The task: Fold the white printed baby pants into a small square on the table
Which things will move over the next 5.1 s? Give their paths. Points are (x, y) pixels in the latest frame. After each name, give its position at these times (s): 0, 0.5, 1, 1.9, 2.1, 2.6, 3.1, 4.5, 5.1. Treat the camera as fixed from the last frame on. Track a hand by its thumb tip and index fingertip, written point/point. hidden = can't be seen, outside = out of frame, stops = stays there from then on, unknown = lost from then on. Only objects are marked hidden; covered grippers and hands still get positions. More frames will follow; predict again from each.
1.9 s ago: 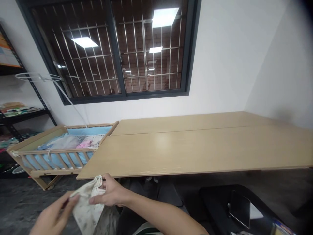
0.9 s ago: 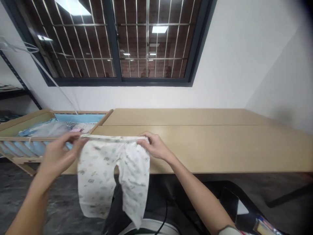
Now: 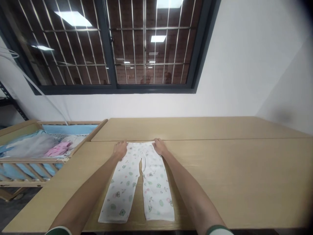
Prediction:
white printed baby pants: (141, 167) (139, 169) (139, 169) (138, 169) (138, 169) (138, 170) (137, 169) (119, 179) (123, 180)
left hand: (129, 145)/(127, 142) (177, 210)/(167, 204) (184, 232)/(173, 217) (172, 215)/(168, 214) (170, 214)/(166, 213) (170, 214)/(166, 211) (154, 196)/(153, 201) (99, 220)/(98, 204) unknown
right hand: (154, 143)/(153, 142) (156, 141)/(155, 140) (156, 142)/(155, 141) (156, 142)/(155, 141) (156, 142)/(155, 141) (156, 142)/(155, 142) (156, 142)/(155, 141) (105, 153)/(106, 148) (115, 163)/(115, 154)

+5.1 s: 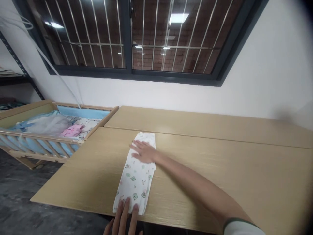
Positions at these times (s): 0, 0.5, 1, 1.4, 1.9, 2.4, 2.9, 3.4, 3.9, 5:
white printed baby pants: (138, 171) (141, 169) (145, 172) (147, 188) (147, 159) (147, 161) (146, 163) (149, 174) (146, 182) (155, 195)
right hand: (131, 154)/(130, 144) (140, 139)/(138, 132) outside/(145, 206) (161, 229)/(160, 229) (152, 141)/(152, 137) (135, 179)/(127, 165) (141, 151)/(140, 142) (146, 161)/(144, 149) (154, 205)/(155, 188) (174, 220)/(169, 211)

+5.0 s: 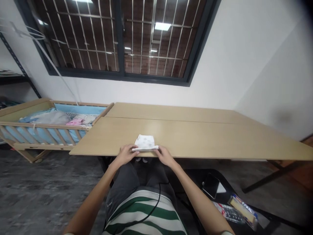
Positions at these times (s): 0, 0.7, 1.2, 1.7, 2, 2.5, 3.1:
white printed baby pants: (145, 144) (143, 138) (145, 141) (145, 141) (146, 138) (141, 139) (141, 138)
left hand: (138, 152)/(138, 149) (145, 138)/(141, 130) (145, 143)/(140, 135) (143, 147)/(142, 140) (140, 138)/(141, 139) (139, 141)/(135, 138) (146, 150)/(142, 142)
right hand: (154, 150)/(152, 150) (148, 139)/(148, 131) (148, 142)/(149, 135) (150, 149)/(148, 139) (150, 138)/(149, 136) (137, 131)/(138, 127) (136, 144)/(132, 141)

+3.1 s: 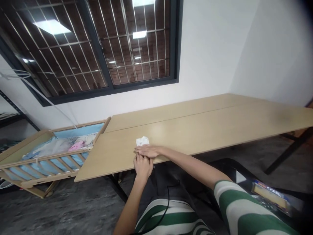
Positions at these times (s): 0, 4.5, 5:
white printed baby pants: (143, 146) (101, 195) (137, 146)
left hand: (150, 156)/(144, 149) (63, 191)/(59, 188) (104, 133)/(104, 132)
right hand: (139, 153)/(134, 150) (125, 160)/(121, 161) (151, 117)/(148, 117)

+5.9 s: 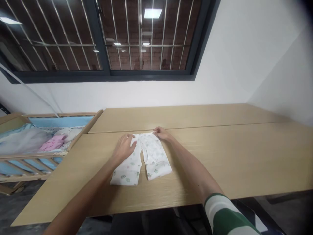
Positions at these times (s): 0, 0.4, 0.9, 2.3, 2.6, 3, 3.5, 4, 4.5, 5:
white printed baby pants: (141, 155) (141, 156) (141, 167) (131, 167) (123, 173) (125, 170) (124, 168) (131, 168) (139, 166) (145, 168)
left hand: (133, 141)/(133, 138) (126, 168)/(122, 176) (128, 186)/(124, 197) (141, 194)/(143, 190) (109, 200)/(113, 194) (107, 203)/(107, 200) (121, 218)/(118, 201) (125, 213)/(127, 197) (126, 212)/(138, 200) (132, 184)/(136, 178)
right hand: (154, 133)/(155, 131) (154, 154)/(163, 155) (163, 175)/(163, 172) (136, 124)/(136, 120) unknown

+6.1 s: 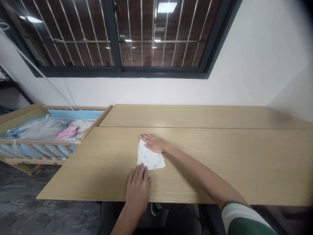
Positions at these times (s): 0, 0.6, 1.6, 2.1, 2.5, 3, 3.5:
white printed baby pants: (150, 155) (150, 150) (149, 141) (150, 143) (153, 143) (151, 146) (147, 147)
left hand: (148, 177)/(147, 167) (140, 154)/(140, 157) (152, 145)/(147, 136) (150, 151)/(146, 138) (146, 142)/(147, 139) (144, 144)/(145, 142) (158, 166)/(151, 153)
right hand: (144, 145)/(139, 138) (160, 171)/(153, 153) (149, 144)/(148, 136) (155, 153)/(152, 138) (158, 136)/(163, 130) (156, 143)/(159, 138) (146, 153)/(139, 145)

